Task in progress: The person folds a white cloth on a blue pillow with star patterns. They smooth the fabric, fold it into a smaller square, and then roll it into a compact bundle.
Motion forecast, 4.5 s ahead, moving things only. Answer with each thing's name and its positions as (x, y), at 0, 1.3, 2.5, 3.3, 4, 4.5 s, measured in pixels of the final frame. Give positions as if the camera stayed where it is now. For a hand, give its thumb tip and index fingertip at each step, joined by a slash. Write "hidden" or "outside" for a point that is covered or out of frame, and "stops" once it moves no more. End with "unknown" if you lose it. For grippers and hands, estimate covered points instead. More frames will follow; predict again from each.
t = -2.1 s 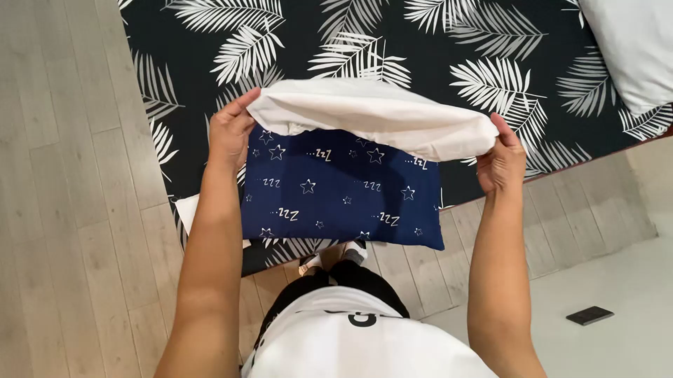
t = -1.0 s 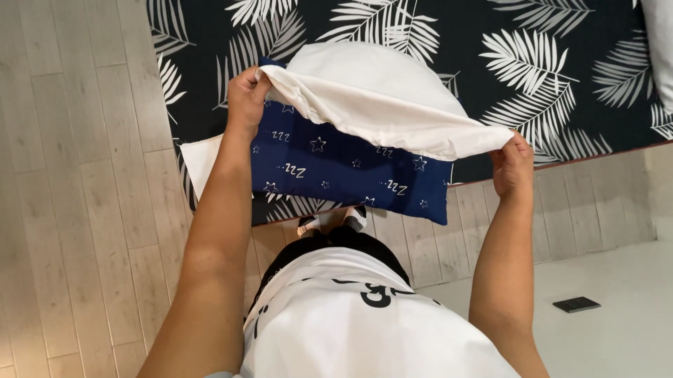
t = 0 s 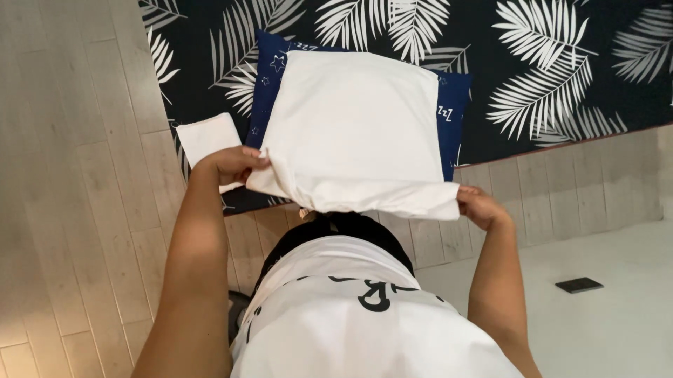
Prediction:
large white cloth pillowcase: (355, 142) (361, 114) (355, 126) (359, 126) (362, 121) (361, 116)
left hand: (270, 162)/(272, 166) (293, 105)/(288, 103) (300, 83)/(293, 80) (314, 72)/(311, 74) (315, 62)/(310, 58) (302, 68)/(297, 76)
right hand: (454, 189)/(444, 188) (427, 147)/(426, 146) (426, 128)/(433, 120) (432, 117)/(439, 114) (440, 111)/(442, 109) (440, 113)/(434, 115)

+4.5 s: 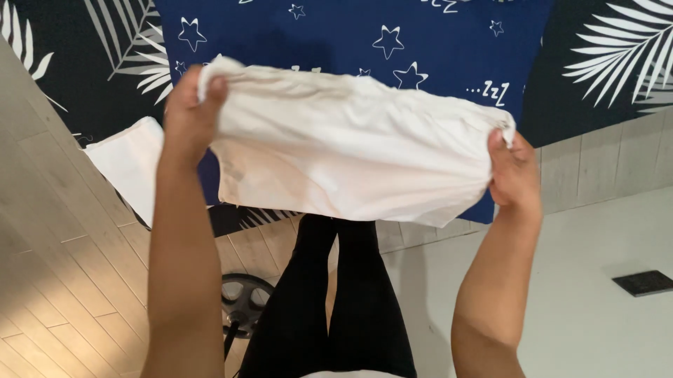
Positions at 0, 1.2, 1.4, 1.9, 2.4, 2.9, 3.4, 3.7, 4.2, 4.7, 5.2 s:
large white cloth pillowcase: (352, 145) (348, 102) (340, 101) (335, 97) (341, 103) (351, 101) (333, 105) (348, 105) (364, 100) (340, 104) (348, 102)
left hand: (231, 76)/(231, 80) (235, 94)/(217, 63) (388, 119)/(387, 85) (467, 93)/(474, 58) (277, 40)/(273, 9) (292, 35)/(289, 4) (404, 59)/(406, 24) (236, 39)/(228, 15) (244, 38)/(236, 15) (450, 136)/(443, 99) (255, 121)/(242, 92)
right hand: (493, 127)/(481, 122) (474, 83)/(468, 101) (483, 89)/(471, 103) (475, 71)/(472, 97) (438, 82)/(454, 60) (400, 55)/(394, 21) (438, 21)/(428, 13) (424, 27)/(422, 23) (332, 122)/(328, 88) (449, 102)/(464, 76) (448, 96)/(467, 66)

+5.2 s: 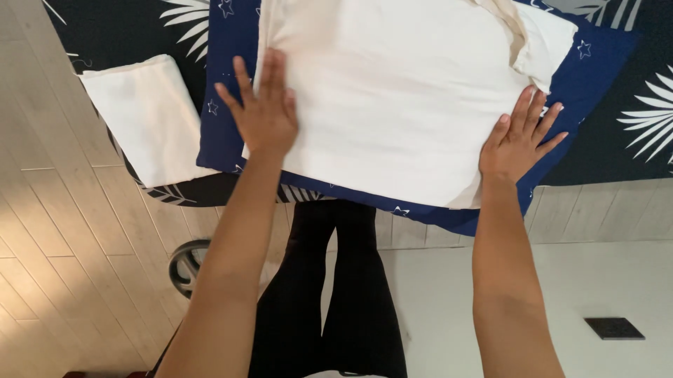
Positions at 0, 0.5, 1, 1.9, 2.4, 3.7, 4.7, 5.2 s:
large white cloth pillowcase: (400, 94) (407, 100) (397, 99) (409, 90) (401, 85) (400, 83) outside outside
left hand: (294, 92)/(286, 55) (281, 84)/(271, 50) (284, 81)/(266, 51) (381, 54)/(368, 8) (329, 0)/outside (445, 206)/(450, 186) outside outside
right hand: (506, 113)/(532, 86) (320, 135)/(323, 101) (473, 152)/(499, 132) (489, 129)/(510, 107) (491, 63)/(526, 33) (476, 102)/(484, 86) outside outside

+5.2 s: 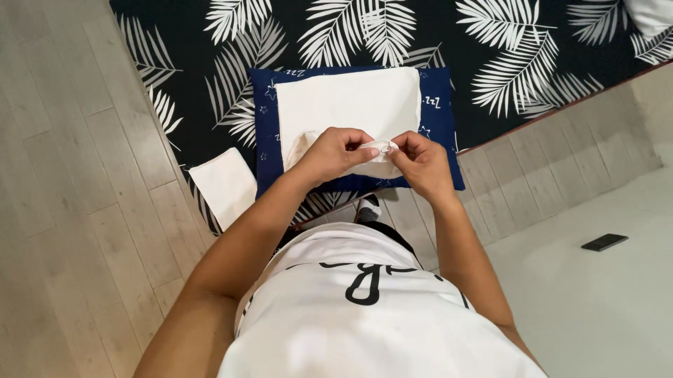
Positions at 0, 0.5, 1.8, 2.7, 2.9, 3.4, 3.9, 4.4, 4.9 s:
left hand: (376, 152)/(376, 151) (381, 154)/(378, 153) (392, 164)/(383, 160) (390, 155)/(383, 150) (385, 149)/(378, 153) (386, 143)/(393, 137) (381, 145)/(375, 154) (342, 141)/(341, 148) (324, 138)/(323, 140)
right hand: (390, 150)/(389, 149) (395, 151)/(394, 157) (422, 140)/(422, 147) (399, 141)/(400, 141) (403, 135)/(402, 137) (423, 116)/(421, 120) (396, 132)/(399, 135) (443, 102)/(448, 109) (448, 103)/(451, 109)

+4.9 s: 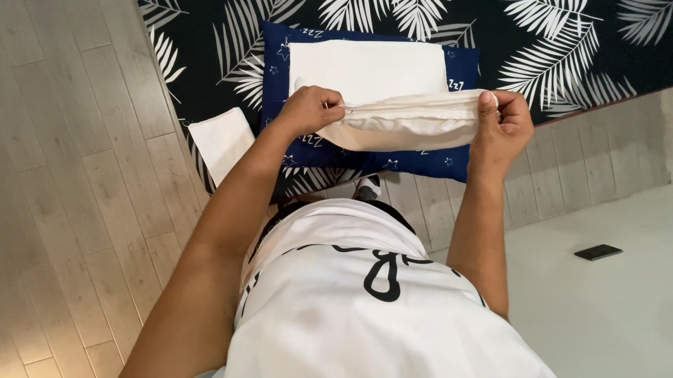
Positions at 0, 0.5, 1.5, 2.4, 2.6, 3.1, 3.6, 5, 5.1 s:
left hand: (340, 112)/(338, 114) (331, 104)/(330, 101) (379, 135)/(363, 122) (392, 130)/(381, 127) (389, 127)/(383, 126) (333, 101)/(330, 94) (342, 82)/(353, 84) (336, 98)/(326, 79) (333, 94)/(329, 77)
right hand: (485, 92)/(486, 99) (504, 99)/(508, 103) (416, 113)/(411, 115) (400, 120)/(402, 124) (407, 119)/(408, 122) (453, 102)/(453, 107) (364, 126)/(375, 99) (369, 110)/(383, 102) (366, 117)/(375, 108)

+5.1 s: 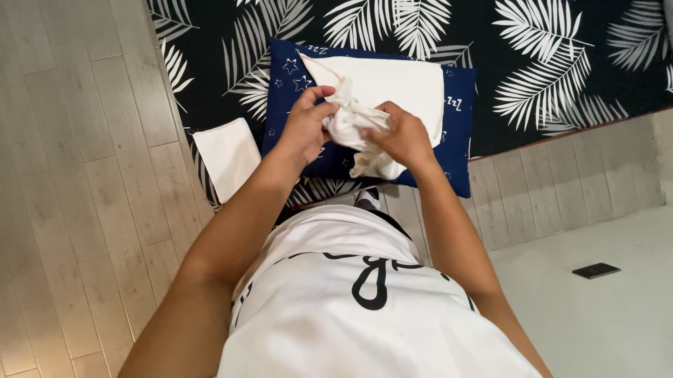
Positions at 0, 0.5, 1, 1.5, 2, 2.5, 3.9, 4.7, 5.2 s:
large white cloth pillowcase: (373, 107) (374, 113) (372, 116) (366, 118) (360, 124) (359, 127) (351, 135) (302, 140) (245, 169)
left hand: (335, 106)/(331, 91) (344, 140)/(337, 130) (355, 128)/(351, 112) (337, 120)/(336, 106) (344, 124)/(330, 106) (349, 118)/(357, 104) (339, 113)/(329, 97) (289, 134)/(286, 105) (238, 185)/(216, 174)
right hand: (366, 129)/(375, 120) (377, 108)/(370, 110) (374, 121)/(375, 111) (356, 140)/(361, 119) (359, 120)/(358, 103) (371, 116)/(371, 102) (355, 132)/(359, 114) (312, 124)/(308, 104) (258, 179)/(248, 160)

